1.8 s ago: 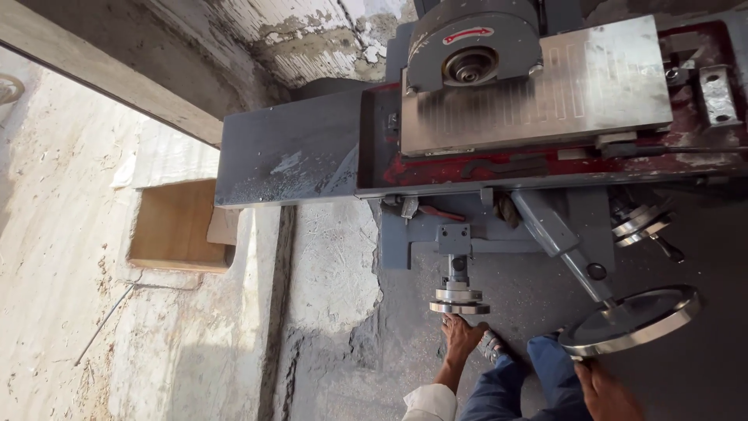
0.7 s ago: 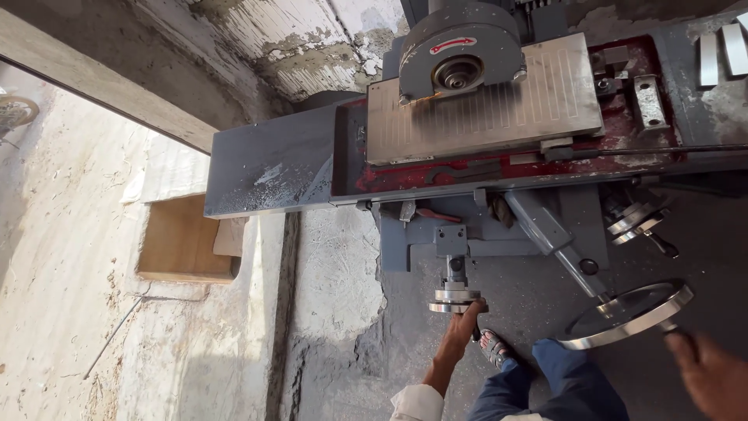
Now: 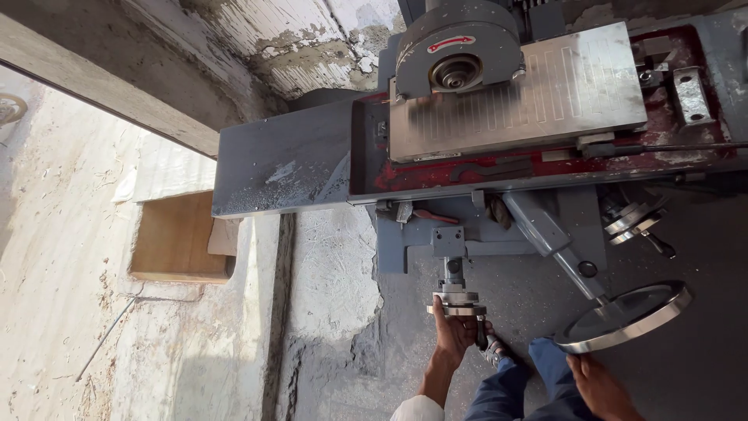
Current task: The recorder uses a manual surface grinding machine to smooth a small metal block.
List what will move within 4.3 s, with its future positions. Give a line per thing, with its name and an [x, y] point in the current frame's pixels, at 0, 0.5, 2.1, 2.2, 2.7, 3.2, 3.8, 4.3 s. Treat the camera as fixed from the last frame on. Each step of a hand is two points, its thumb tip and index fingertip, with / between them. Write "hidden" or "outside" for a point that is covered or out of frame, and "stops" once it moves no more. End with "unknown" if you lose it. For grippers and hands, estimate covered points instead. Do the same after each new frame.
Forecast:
large chrome-rimmed handwheel: [624, 317] [644, 316] hidden [633, 308] [621, 320] [624, 313] [634, 318] [626, 322]
left hand: [432, 300]/[482, 312] [446, 307]/[491, 320] [471, 325]/[448, 310] [494, 321]/[446, 308] [483, 299]/[473, 307] [446, 301]/[479, 313] [441, 308]/[488, 321] [412, 317]/[425, 317]
right hand: [580, 368]/[579, 351] [599, 358]/[600, 375] unknown

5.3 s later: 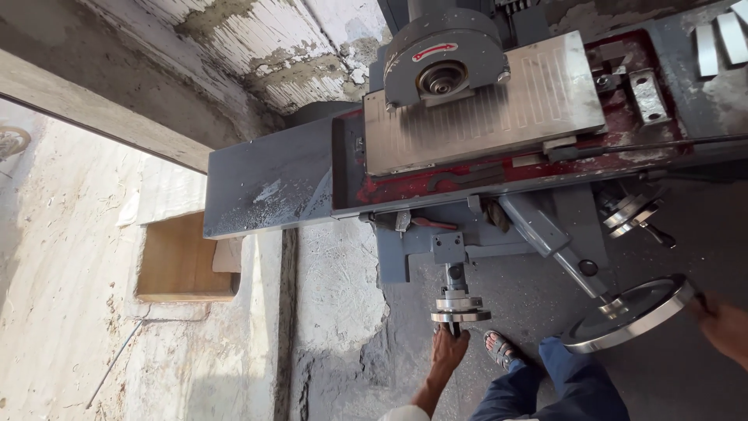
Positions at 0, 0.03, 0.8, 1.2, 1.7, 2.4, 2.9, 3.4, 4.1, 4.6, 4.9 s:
large chrome-rimmed handwheel: [631, 313] [631, 313] [629, 312] [634, 325] [635, 306] [634, 306] [633, 314] [632, 317] [629, 311] [629, 309] [613, 306]
small chrome handwheel with dial: [460, 313] [460, 313] [460, 313] [462, 320] [462, 309] [461, 306] [462, 308] [461, 312] [458, 308] [444, 301] [444, 301]
left hand: [472, 331]/[456, 320] [480, 332]/[458, 316] [459, 326]/[434, 318] [453, 336]/[439, 322] [471, 331]/[460, 321] [431, 307]/[451, 312] [455, 324]/[427, 305] [445, 317]/[445, 321] [507, 309]/[474, 305] [494, 330]/[480, 337] [530, 386]/[527, 406]
right hand: [678, 307]/[684, 314] [686, 308]/[694, 316] [677, 327]/[675, 337] [592, 377]/[588, 358] [663, 311]/[662, 306] [596, 344]/[598, 363] [594, 358]/[597, 359] [613, 355]/[612, 344] [588, 347]/[590, 345] [602, 338]/[602, 341] [671, 316]/[679, 337]

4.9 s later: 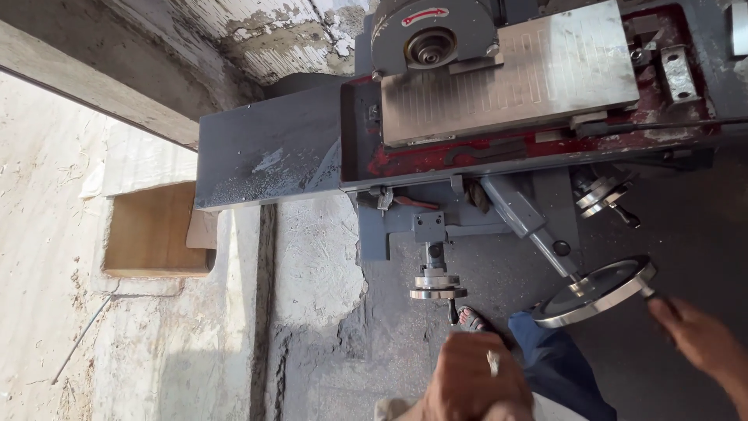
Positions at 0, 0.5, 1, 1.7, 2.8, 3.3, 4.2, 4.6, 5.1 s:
large chrome-rimmed handwheel: [595, 292] [584, 299] [568, 300] stops
small chrome handwheel with black crank: [602, 196] [602, 196] [602, 196] [611, 174] [608, 174] [593, 181] [600, 184] [596, 185] [618, 190]
left hand: [525, 373]/[519, 391] [440, 309]/[450, 346] [448, 297]/[393, 287] [453, 293]/[393, 283] [455, 295]/[395, 286] [456, 294]/[395, 287] [456, 294]/[395, 286] [455, 294]/[395, 287] [453, 303]/[395, 288]
right hand: [649, 303]/[655, 322] [552, 338]/[542, 344] [621, 227]/[634, 216] [582, 215]/[592, 183] [587, 218]/[580, 197] [560, 221]/[599, 184] [584, 219]/[580, 192] [583, 217]/[578, 195] [623, 205]/[616, 197]

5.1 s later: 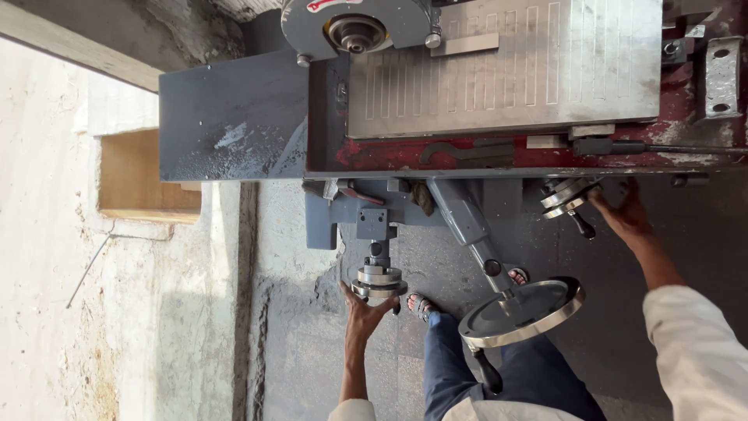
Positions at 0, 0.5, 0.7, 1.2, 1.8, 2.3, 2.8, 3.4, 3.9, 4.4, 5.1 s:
large chrome-rimmed handwheel: [521, 312] [548, 312] [538, 315] [550, 311] [551, 313] [549, 313] [552, 304] [553, 304] [552, 307] [569, 294] [578, 285]
small chrome handwheel with dial: [379, 287] [392, 289] [394, 283] [397, 290] [400, 288] [400, 279] [400, 273] [401, 270] [399, 273] [407, 268] [407, 270]
left hand: [400, 302]/[345, 281] [393, 297]/[394, 300] [406, 304]/[406, 308] [412, 309]/[410, 301] [418, 299]/[412, 289] [392, 294]/[386, 286] [408, 298]/[399, 287] [398, 288]/[392, 274] [389, 297]/[381, 290] [431, 285]/[423, 269] [417, 300]/[375, 279]
right hand: [605, 202]/[602, 188] [558, 337]/[545, 337] [516, 411]/[521, 357] [514, 364]/[518, 350] [623, 301]/[624, 307] [615, 304]/[617, 327] [617, 314]/[621, 302] [628, 301]/[626, 321] [529, 330]/[522, 354] [546, 324]/[546, 326] [616, 280]/[618, 286]

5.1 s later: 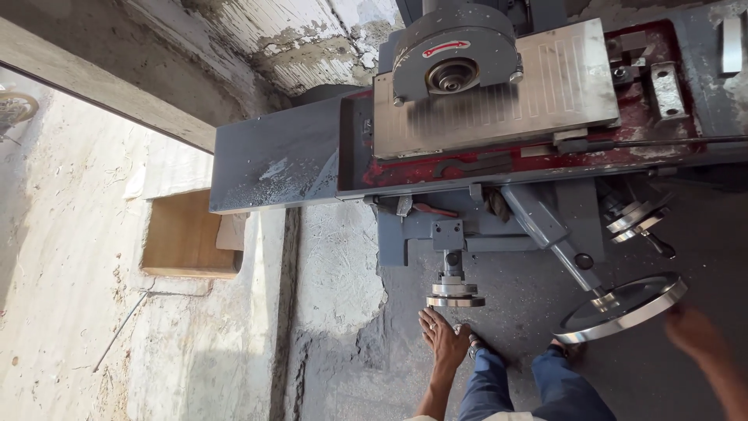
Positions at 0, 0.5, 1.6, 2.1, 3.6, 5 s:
left hand: [467, 328]/[424, 309] [489, 300]/[473, 306] [446, 299]/[480, 307] [423, 297]/[467, 309] [464, 324]/[420, 304] [481, 302]/[482, 304]
right hand: [654, 307]/[657, 316] [577, 356]/[575, 364] [679, 297]/[681, 312] [582, 353]/[581, 361] [577, 346]/[579, 358] [680, 319]/[684, 338]

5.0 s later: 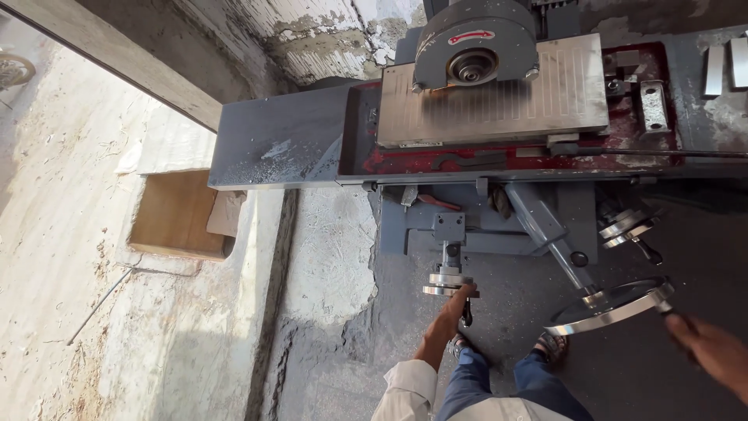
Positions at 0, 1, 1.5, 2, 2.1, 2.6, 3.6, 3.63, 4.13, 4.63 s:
left hand: [472, 287]/[472, 291] [446, 283]/[479, 298] [421, 283]/[459, 298] [467, 307]/[416, 283] [461, 304]/[417, 282] [433, 303]/[435, 300] [482, 306]/[446, 288] [481, 305]/[446, 289] [481, 291]/[464, 293] [463, 290]/[463, 289]
right hand: [659, 318]/[661, 337] [656, 298]/[659, 304] [566, 335]/[567, 352] [607, 315]/[612, 315] [571, 335]/[573, 340] [563, 362]/[564, 352] [606, 342]/[608, 357] [627, 337]/[631, 352] [562, 353]/[561, 359] [631, 315]/[631, 315]

